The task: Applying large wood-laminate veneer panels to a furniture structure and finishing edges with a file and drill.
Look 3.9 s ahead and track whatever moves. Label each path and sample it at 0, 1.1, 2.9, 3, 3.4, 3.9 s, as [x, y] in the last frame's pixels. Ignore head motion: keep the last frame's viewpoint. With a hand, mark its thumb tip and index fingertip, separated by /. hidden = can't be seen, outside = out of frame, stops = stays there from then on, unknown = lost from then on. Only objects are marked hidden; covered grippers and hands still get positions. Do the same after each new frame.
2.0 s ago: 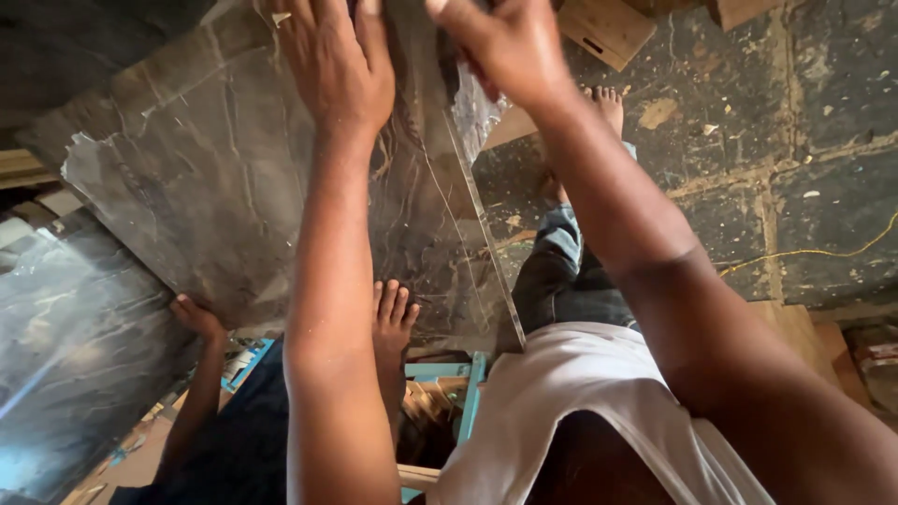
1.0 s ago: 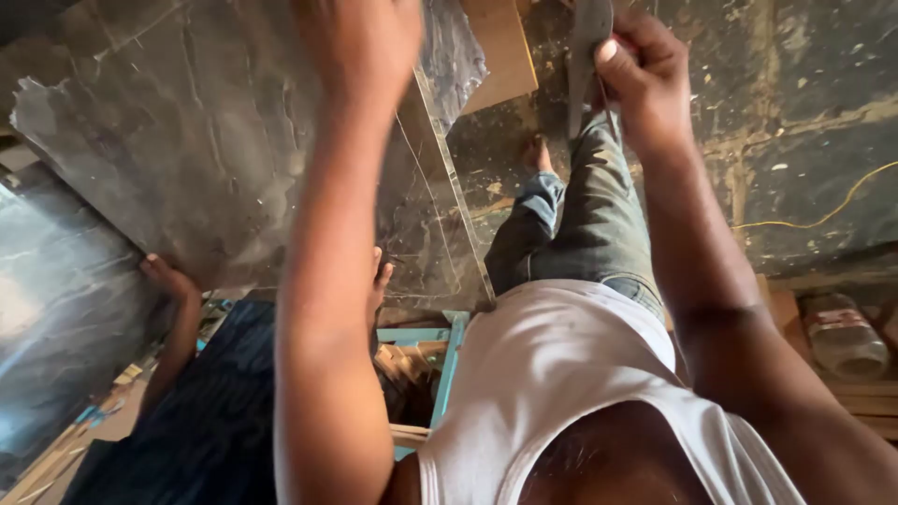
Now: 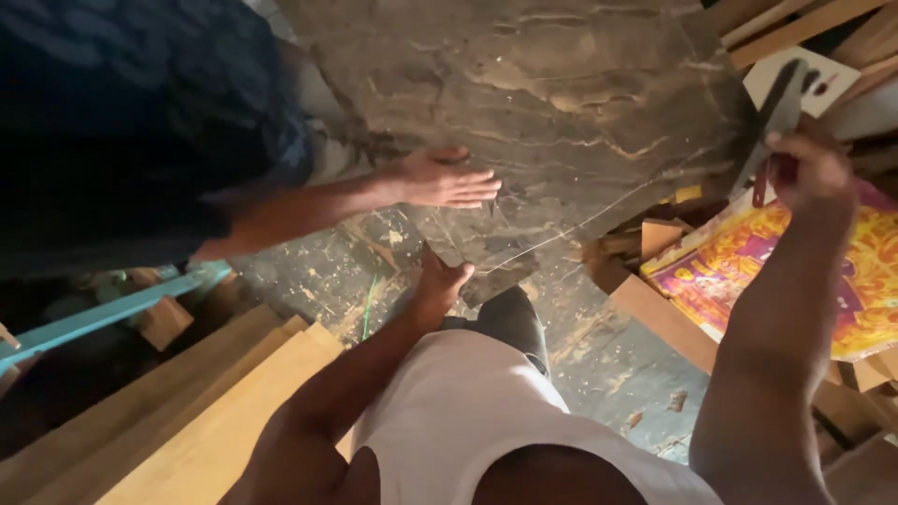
dark marble-patterned laminate panel: [526, 119] [443, 130] [470, 147] [470, 145] [505, 123] [545, 38]
metal hand plane with red handle: [772, 126] [503, 311] [472, 292] [473, 292] [550, 186] [614, 152]
left hand: [471, 265]/[447, 231] [302, 96]/[287, 58] [518, 196]/[529, 173] [518, 197]/[532, 171] [520, 203]/[542, 173] [632, 65]/[634, 44]
right hand: [777, 145]/[772, 133] [493, 334]/[508, 303] [465, 311]/[472, 298] [465, 310]/[472, 296] [554, 186]/[544, 201] [613, 163]/[612, 152]

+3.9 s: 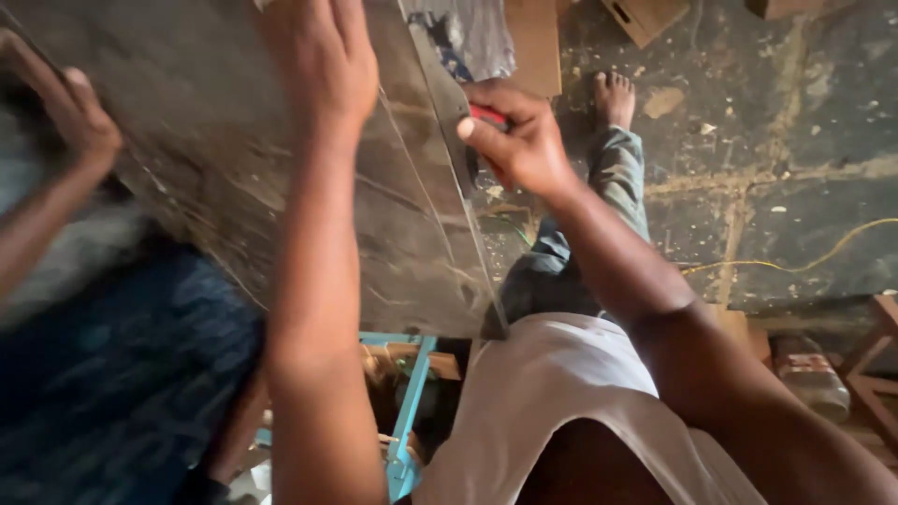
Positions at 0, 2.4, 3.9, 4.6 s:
dark marble-patterned laminate panel: [260, 140] [218, 58] [341, 287] [231, 145]
metal hand plane with red handle: [452, 98] hidden [504, 317] outside
left hand: outside [435, 32]/outside [462, 282]/[443, 249] [412, 151]/[382, 102]

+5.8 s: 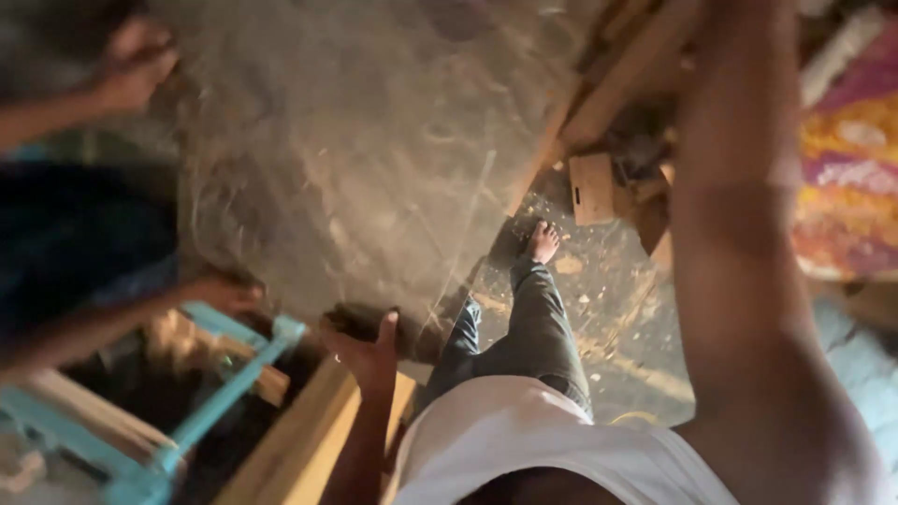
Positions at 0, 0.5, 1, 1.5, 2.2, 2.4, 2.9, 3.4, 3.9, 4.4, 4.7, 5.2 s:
dark marble-patterned laminate panel: [365, 147] [393, 167] [387, 212] [332, 293] [429, 369] [426, 362] [399, 284] [433, 303] [440, 278] [409, 210] [455, 202] [470, 190]
metal hand plane with red handle: hidden hidden [647, 362] [504, 434] [531, 442] [511, 425] [485, 420] [506, 389] [564, 317] [529, 355] [581, 229] [592, 239]
left hand: [394, 315]/[330, 312] [305, 318]/[270, 318] [250, 242]/[198, 223] [456, 409]/[474, 392] [488, 420]/[497, 429] [485, 415]/[495, 422] [478, 293]/[480, 258] [496, 324]/[500, 282] [504, 330]/[506, 280] [532, 182]/[524, 151] [555, 211]/[556, 157] [564, 217]/[564, 157]

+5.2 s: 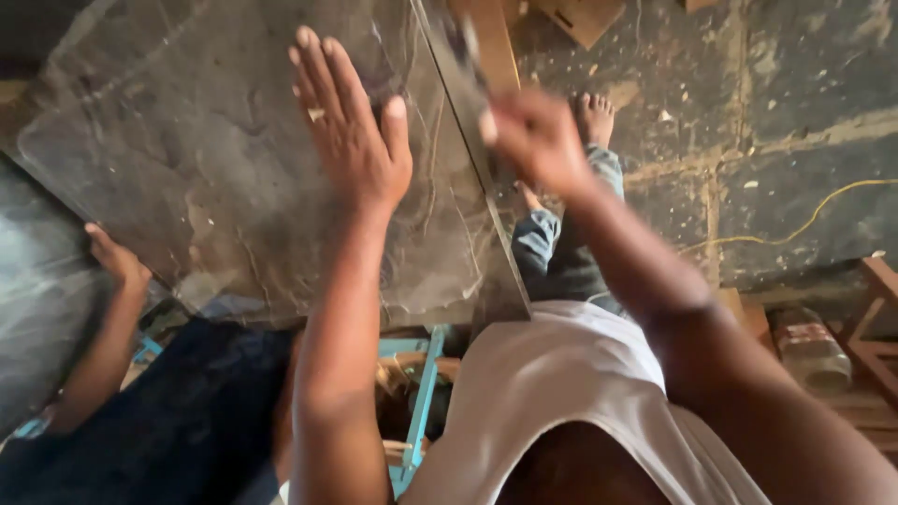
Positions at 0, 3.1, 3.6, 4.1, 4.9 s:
dark marble-patterned laminate panel: [260, 161] hidden hidden [304, 207] [383, 355]
metal hand plane with red handle: [463, 84] outside outside [599, 118] [573, 309]
right hand: [484, 118]/[489, 111] outside outside [612, 123]/[608, 106] [576, 311]/[572, 292]

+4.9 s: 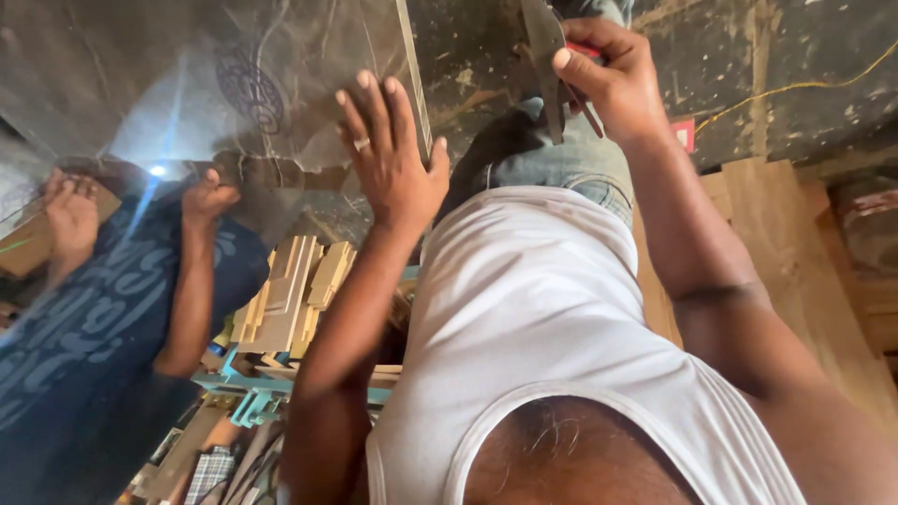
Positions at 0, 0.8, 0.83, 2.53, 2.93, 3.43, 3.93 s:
dark marble-patterned laminate panel: [210, 77] [258, 133] [257, 132] outside outside [159, 420] [211, 452]
metal hand plane with red handle: [553, 63] [510, 116] [505, 118] hidden outside [506, 397] [419, 340]
left hand: [441, 141]/[389, 79] [447, 144]/[392, 48] [443, 141]/[392, 50] [439, 95]/[375, 26] [436, 158]/[402, 108] [411, 224]/[368, 203] [492, 294]/[485, 286]
right hand: [555, 56]/[551, 39] [521, 133]/[519, 112] [515, 139]/[512, 116] unknown

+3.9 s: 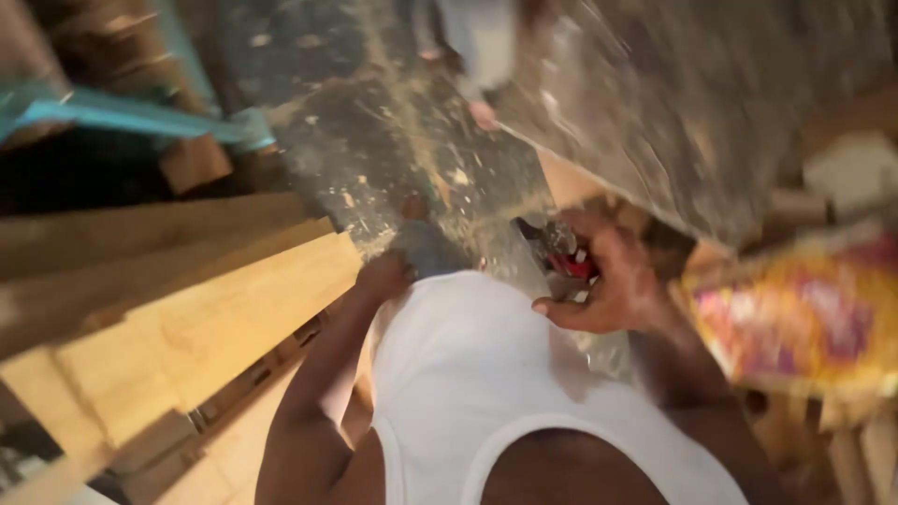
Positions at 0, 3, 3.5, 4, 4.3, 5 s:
left hand: [416, 267]/[407, 254] outside outside outside outside outside

